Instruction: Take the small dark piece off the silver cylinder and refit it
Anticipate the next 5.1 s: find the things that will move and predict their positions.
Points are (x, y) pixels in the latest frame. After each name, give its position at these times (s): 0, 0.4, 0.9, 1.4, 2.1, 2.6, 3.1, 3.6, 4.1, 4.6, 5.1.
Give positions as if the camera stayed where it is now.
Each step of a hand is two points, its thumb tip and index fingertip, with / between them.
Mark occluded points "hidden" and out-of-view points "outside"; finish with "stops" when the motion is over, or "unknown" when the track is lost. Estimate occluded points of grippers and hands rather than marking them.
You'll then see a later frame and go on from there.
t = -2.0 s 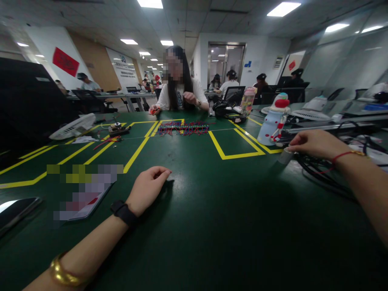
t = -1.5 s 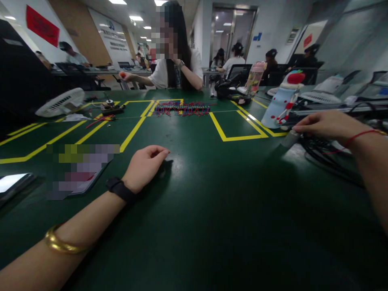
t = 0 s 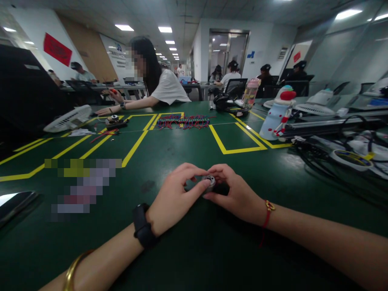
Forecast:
silver metal cylinder: (209, 184) (210, 184) (210, 185) (284, 136) (296, 147) stops
small dark ring-shaped piece: (208, 178) (205, 185) (202, 193) (202, 193) hidden hidden hidden hidden hidden hidden hidden
left hand: (208, 180)/(211, 176) (199, 177)/(201, 177) (192, 181)/(195, 180) (174, 168)/(176, 168) stops
right hand: (209, 198)/(209, 173) (210, 198)/(209, 173) (210, 201)/(206, 172) (274, 143)/(282, 133) (207, 196)/(199, 196) (289, 125)/(288, 122) (300, 139)/(300, 137) (298, 141)/(299, 139) (297, 142)/(298, 139) (296, 141)/(296, 139) (292, 149)/(299, 142)

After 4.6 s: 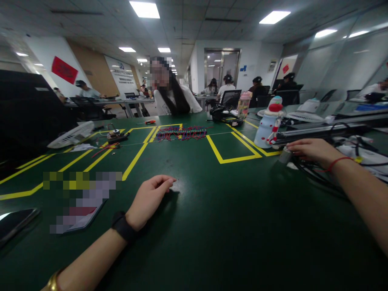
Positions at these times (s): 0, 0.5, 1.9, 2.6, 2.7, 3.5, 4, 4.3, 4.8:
silver metal cylinder: (285, 156) (286, 155) (205, 192) (203, 193) (202, 194) (202, 194) (252, 153) (286, 150) (284, 154)
small dark ring-shaped piece: hidden hidden (203, 186) (201, 187) (202, 188) hidden hidden (195, 205) hidden
left hand: (175, 180)/(176, 181) (174, 180)/(176, 181) (202, 189)/(204, 187) (197, 186)/(198, 187) (199, 185)/(201, 187) (195, 200)/(196, 202) (194, 206)/(200, 198) (174, 178)/(176, 171) (172, 177)/(172, 173)
right hand: (287, 149)/(287, 147) (284, 157)/(290, 149) (209, 202)/(206, 187) (207, 204)/(203, 176) (207, 204)/(203, 177) (208, 206)/(201, 181) (246, 160)/(253, 151) (273, 150)/(285, 143) (209, 200)/(202, 205)

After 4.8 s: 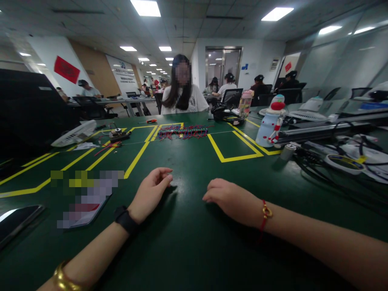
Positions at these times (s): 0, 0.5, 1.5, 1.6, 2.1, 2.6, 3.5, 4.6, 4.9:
silver metal cylinder: (288, 152) (288, 152) (288, 152) (288, 152) (285, 153) (207, 188) (205, 189) (277, 157) (288, 152)
left hand: (174, 175)/(174, 171) (174, 176)/(173, 172) (173, 177)/(174, 173) (173, 177)/(174, 173) (174, 177)/(174, 174) (175, 177)/(177, 175) (196, 178)/(197, 178) (175, 177)/(175, 181) (176, 177)/(177, 183)
right hand: (210, 198)/(204, 203) (288, 141)/(289, 139) (288, 145)/(291, 145) (288, 145)/(291, 144) (285, 151)/(289, 145) (212, 192)/(204, 177) (207, 201)/(204, 177) (265, 149)/(275, 137) (205, 206)/(192, 195)

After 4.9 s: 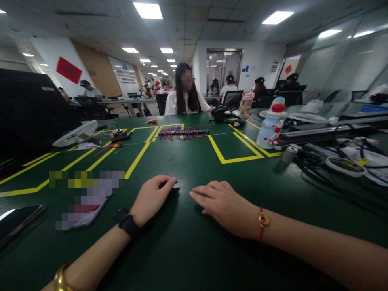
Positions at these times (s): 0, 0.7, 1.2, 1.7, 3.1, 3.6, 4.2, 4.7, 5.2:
silver metal cylinder: (290, 154) (290, 154) (290, 154) (290, 154) (206, 194) (206, 195) (286, 149) (285, 154) (285, 154)
small dark ring-shaped piece: hidden hidden hidden hidden (206, 186) (203, 194) (200, 203) hidden hidden
left hand: (177, 178)/(177, 184) (176, 180)/(177, 184) (176, 180)/(177, 184) (176, 180)/(177, 185) (204, 184)/(207, 185) (201, 204)/(201, 198) (165, 172)/(168, 173) (168, 175)/(171, 176) (168, 175)/(170, 176)
right hand: (206, 208)/(193, 196) (292, 140)/(291, 138) (292, 146)/(293, 146) (288, 145)/(291, 147) (206, 209)/(206, 182) (207, 209)/(204, 181) (276, 150)/(289, 142) (212, 191)/(210, 192) (285, 148)/(289, 146)

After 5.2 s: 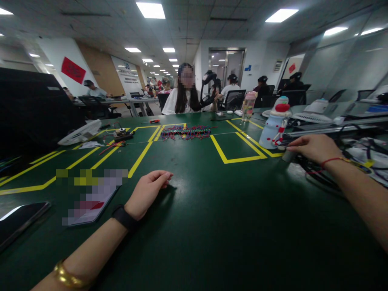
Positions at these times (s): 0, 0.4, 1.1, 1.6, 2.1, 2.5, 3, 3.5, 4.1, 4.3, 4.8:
silver metal cylinder: (289, 155) (289, 155) (289, 155) (289, 155) (288, 155) (273, 149) (214, 190) (212, 191) stops
left hand: (171, 174)/(173, 175) (171, 174)/(173, 175) (172, 175)/(174, 175) (172, 174)/(174, 175) (171, 173)/(173, 175) (171, 173)/(174, 175) (185, 179)/(189, 179) (208, 188)/(216, 185) (207, 182)/(210, 182) (201, 194)/(203, 193) (204, 202)/(206, 198)
right hand: (289, 148)/(293, 146) (294, 147)/(297, 145) (290, 146)/(293, 146) (295, 146)/(290, 144) (290, 152)/(291, 142) (270, 150)/(272, 143) (218, 196)/(209, 178) (214, 205)/(211, 172) (213, 206)/(208, 177) (214, 205)/(209, 179) (216, 203)/(209, 180)

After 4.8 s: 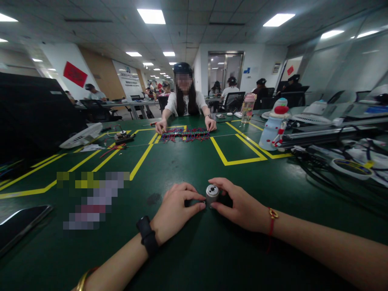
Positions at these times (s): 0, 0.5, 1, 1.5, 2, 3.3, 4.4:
silver metal cylinder: (212, 195) (212, 195) (238, 170) (284, 152) hidden (286, 156) (286, 156)
left hand: (205, 204)/(207, 201) (205, 203)/(206, 198) (182, 183)/(183, 182) (174, 178)/(174, 178) (174, 179)/(174, 179) stops
right hand: (216, 206)/(209, 183) (216, 207)/(209, 183) (234, 175)/(237, 162) (276, 156)/(290, 149) (276, 156)/(289, 149) (221, 198)/(205, 199) (289, 150)/(289, 143)

